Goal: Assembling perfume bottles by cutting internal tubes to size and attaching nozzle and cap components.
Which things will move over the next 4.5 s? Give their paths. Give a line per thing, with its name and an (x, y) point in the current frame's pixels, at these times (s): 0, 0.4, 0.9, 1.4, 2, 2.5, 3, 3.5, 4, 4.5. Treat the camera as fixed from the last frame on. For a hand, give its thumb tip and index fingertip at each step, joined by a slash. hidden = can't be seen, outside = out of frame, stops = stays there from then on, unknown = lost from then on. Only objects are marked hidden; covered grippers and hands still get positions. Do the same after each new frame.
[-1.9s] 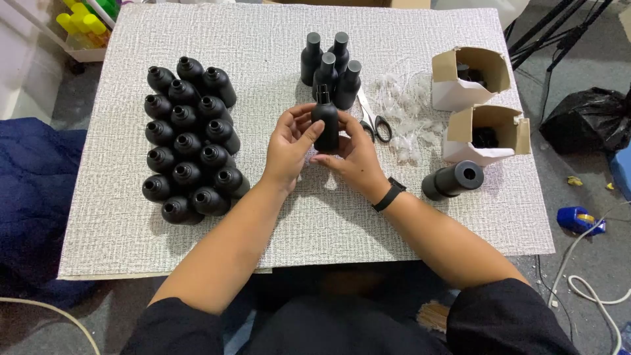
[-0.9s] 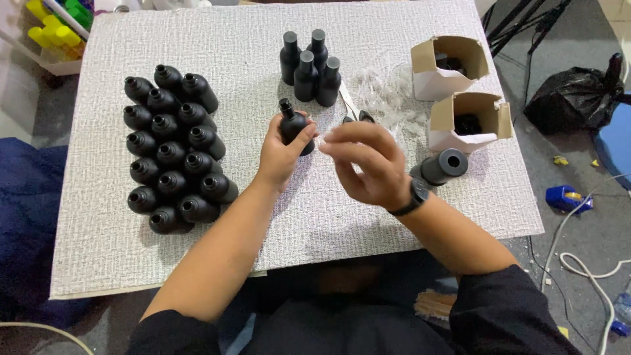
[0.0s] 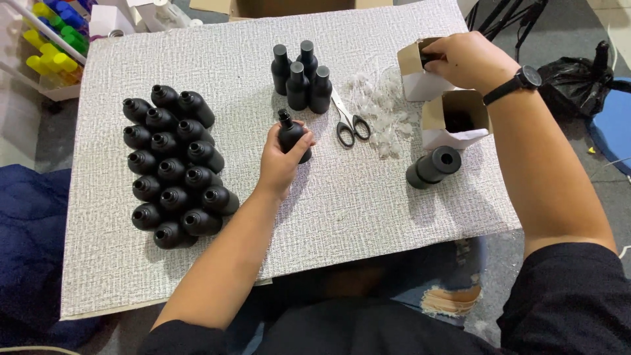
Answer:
matte black perfume bottle: (294, 140) (292, 141) (284, 134) (285, 134) (280, 136) (271, 137) (272, 139) (273, 140) (276, 141) (278, 143)
black cylindrical bottle cap: hidden (434, 38) (309, 99) (314, 108) (312, 117) (309, 130) stops
left hand: (310, 135)/(301, 127) (307, 134)/(293, 127) (299, 129)/(285, 118) (300, 129)/(286, 124) (306, 139)/(283, 119) (283, 123)/(271, 129) (282, 123)/(271, 131) (285, 125)/(270, 131) (291, 130)/(270, 133) (293, 131)/(273, 134)
right hand: (431, 63)/(427, 52) (445, 46)/(449, 29) (312, 108)/(323, 93) (326, 110)/(321, 93) (319, 116)/(313, 100) (306, 135)/(305, 118) (306, 134)/(305, 122) stops

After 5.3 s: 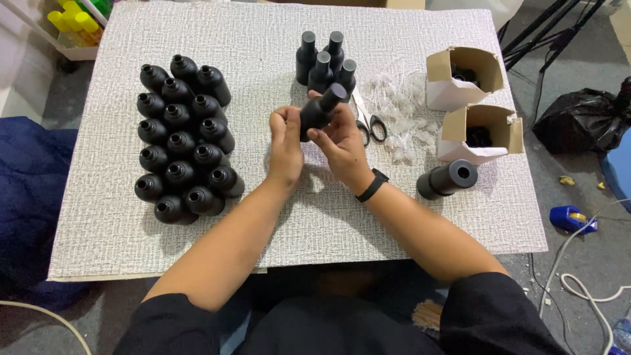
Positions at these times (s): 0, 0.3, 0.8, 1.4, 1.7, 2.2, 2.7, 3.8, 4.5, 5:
matte black perfume bottle: (314, 117) (313, 129) (308, 135) (308, 142) (309, 144) (309, 144) (316, 134) (314, 139) (322, 121) (310, 135)
black cylindrical bottle cap: (333, 97) (302, 99) (291, 111) (294, 115) (294, 115) (292, 114) (297, 113) (300, 111) (335, 91) (344, 123)
left hand: (291, 113)/(299, 115) (289, 105)/(295, 94) (288, 107)/(299, 104) (288, 108)/(304, 113) (287, 107)/(304, 114) (284, 110)/(306, 111) (293, 110)/(302, 102) (293, 108)/(308, 100) (332, 138)/(328, 110) (307, 127)/(314, 143)
right hand: (307, 128)/(312, 107) (309, 135)/(315, 113) (304, 141)/(307, 123) (307, 141)/(306, 131) (313, 135)/(302, 134) (315, 132)/(302, 133) (305, 139)/(313, 118) (312, 135)/(314, 124) (338, 121)/(334, 97) (354, 113)/(347, 125)

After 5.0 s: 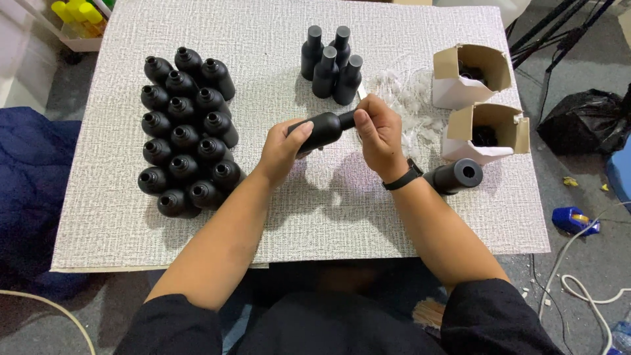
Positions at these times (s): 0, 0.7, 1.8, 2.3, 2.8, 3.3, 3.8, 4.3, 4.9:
matte black perfume bottle: (315, 131) (323, 140) (326, 139) (330, 135) (329, 139) (333, 136) (325, 120) (336, 128) (326, 138)
black cylindrical bottle cap: (350, 119) (357, 132) (358, 130) (360, 125) (360, 127) (359, 120) (349, 95) (333, 98) (317, 107)
left hand: (313, 123)/(320, 139) (328, 136)/(326, 143) (336, 142)/(329, 148) (327, 122)/(333, 139) (334, 135)/(333, 142) (348, 144)/(339, 141) (338, 138)/(316, 112) (317, 115)/(320, 101) (313, 109)/(318, 109)
right hand: (361, 109)/(353, 121) (363, 111)/(359, 139) (356, 117)/(353, 136) (369, 105)/(353, 131) (362, 110)/(356, 132) (363, 102)/(352, 123) (336, 118)/(331, 100) (333, 123)/(329, 108) (330, 120)/(310, 124)

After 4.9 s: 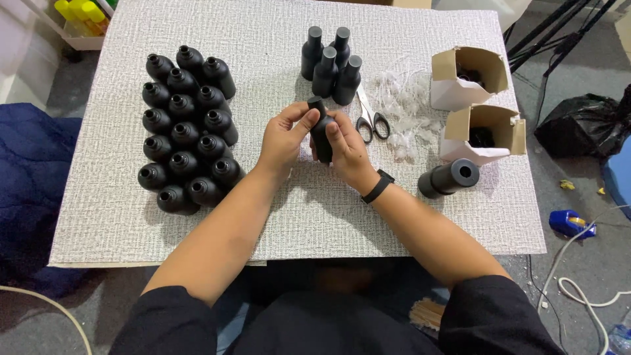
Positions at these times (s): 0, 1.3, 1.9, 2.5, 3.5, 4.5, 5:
matte black perfume bottle: (324, 138) (326, 104) (324, 108) (321, 123) (311, 138) (315, 115) (313, 108)
black cylindrical bottle cap: (317, 107) (329, 134) (327, 129) (308, 100) (304, 109) (308, 80) (311, 72)
left hand: (313, 109)/(318, 109) (337, 154)/(314, 84) (333, 144)/(312, 92) (306, 110)/(307, 94) (305, 104)/(318, 108) (311, 112)/(302, 90) (307, 108)/(304, 96)
right hand: (329, 120)/(310, 124) (332, 153)/(337, 83) (335, 144)/(334, 91) (309, 137)/(324, 113) (307, 141)/(312, 129) (329, 118)/(321, 99) (312, 131)/(330, 88)

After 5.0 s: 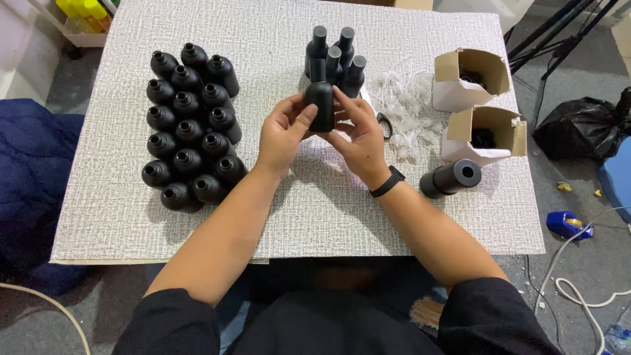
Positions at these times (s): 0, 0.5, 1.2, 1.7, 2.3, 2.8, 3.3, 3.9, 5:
black cylindrical bottle cap: (317, 70) (320, 68) (331, 74) (348, 101) (347, 103) (355, 97) (354, 104) (351, 104) (341, 97)
left hand: (312, 106)/(310, 94) (306, 106)/(305, 95) (303, 102)/(311, 102) (307, 103)/(307, 102) (302, 103)/(290, 86) (309, 106)/(295, 87) (310, 109)/(294, 85) (309, 109)/(303, 89) (318, 113)/(308, 104)
right hand: (318, 129)/(336, 86) (319, 129)/(335, 90) (329, 116)/(337, 91) (357, 104)/(354, 86) (352, 104)/(352, 92) (361, 102)/(358, 86) (361, 101)/(357, 92) (354, 100)/(343, 93) (347, 102)/(340, 95)

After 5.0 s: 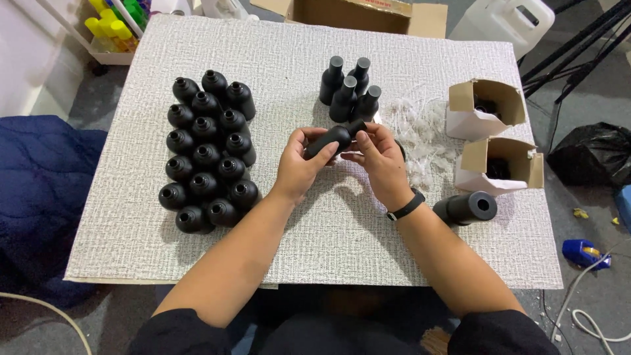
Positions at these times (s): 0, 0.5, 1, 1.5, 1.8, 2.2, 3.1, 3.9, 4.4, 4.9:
matte black perfume bottle: (328, 144) (326, 143) (331, 146) (335, 139) (334, 133) stops
left hand: (334, 143)/(324, 133) (343, 152)/(317, 135) (343, 158)/(318, 151) (348, 153)/(325, 128) (332, 144)/(319, 126) (328, 142)/(315, 109) (324, 138)/(317, 111) stops
right hand: (363, 133)/(356, 126) (345, 143)/(342, 131) (337, 151)/(335, 128) (376, 130)/(360, 125) (375, 131)/(364, 120) (374, 131)/(362, 124) (372, 134)/(363, 123) (369, 132)/(364, 119) stops

